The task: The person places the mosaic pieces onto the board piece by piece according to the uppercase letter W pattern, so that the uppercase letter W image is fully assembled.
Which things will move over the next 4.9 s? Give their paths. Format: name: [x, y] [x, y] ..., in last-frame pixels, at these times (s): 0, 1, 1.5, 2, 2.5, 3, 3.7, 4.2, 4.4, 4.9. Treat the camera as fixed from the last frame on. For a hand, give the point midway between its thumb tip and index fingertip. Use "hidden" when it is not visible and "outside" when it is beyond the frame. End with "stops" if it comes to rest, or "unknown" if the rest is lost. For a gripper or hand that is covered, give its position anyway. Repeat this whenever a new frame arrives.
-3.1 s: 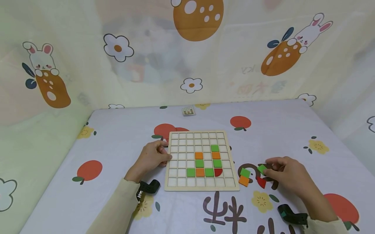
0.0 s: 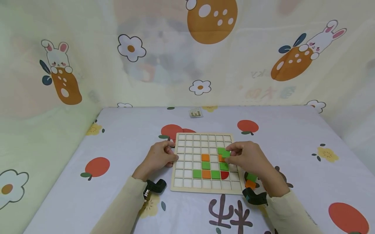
green square tile: [226, 154] [192, 149] [190, 151] stops
right hand: [230, 155] [197, 149] [196, 150] [196, 150] [195, 150] [199, 145] [240, 153] [255, 184] stops

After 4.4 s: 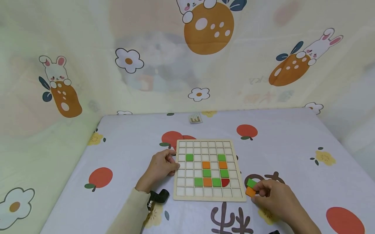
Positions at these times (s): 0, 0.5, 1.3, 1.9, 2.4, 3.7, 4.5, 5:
orange square tile: [250, 192] [251, 192] [250, 194] [250, 196] [244, 185] [199, 163] [190, 164] [190, 164]
right hand: [257, 193] [256, 191] [251, 190] [254, 195] [247, 185] [204, 162] [196, 164] [195, 164]

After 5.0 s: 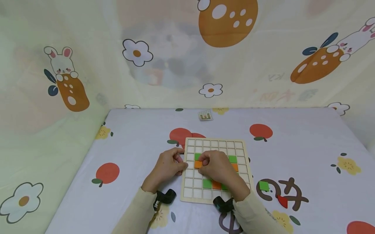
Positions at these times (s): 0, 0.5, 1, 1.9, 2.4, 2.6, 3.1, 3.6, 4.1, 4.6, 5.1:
green square tile: [264, 186] [264, 186] [264, 186] [264, 186] [264, 186] [264, 187] [262, 188] [260, 187] [258, 183] [259, 186] [249, 180]
right hand: [204, 165] [204, 165] [204, 164] [231, 163] [261, 177] [264, 181] [264, 187] [263, 185] [262, 182] [263, 184] [252, 180]

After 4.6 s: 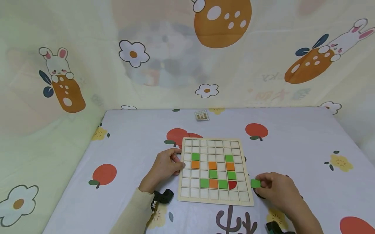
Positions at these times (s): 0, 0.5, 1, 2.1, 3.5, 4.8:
green square tile: [255, 184] [245, 178] [217, 172] [196, 172] stops
right hand: [259, 182] [249, 178] [222, 171] [201, 173] [200, 172] [213, 169]

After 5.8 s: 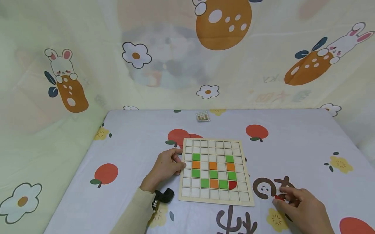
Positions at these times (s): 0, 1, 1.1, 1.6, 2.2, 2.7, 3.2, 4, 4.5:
red quarter-circle tile: [279, 198] [273, 202] [272, 201] [265, 201] [252, 194] [224, 185] [203, 182] [195, 182] [194, 181]
right hand: [280, 192] [276, 200] [275, 200] [269, 198] [258, 192] [230, 182] [211, 179] [205, 178] [201, 182]

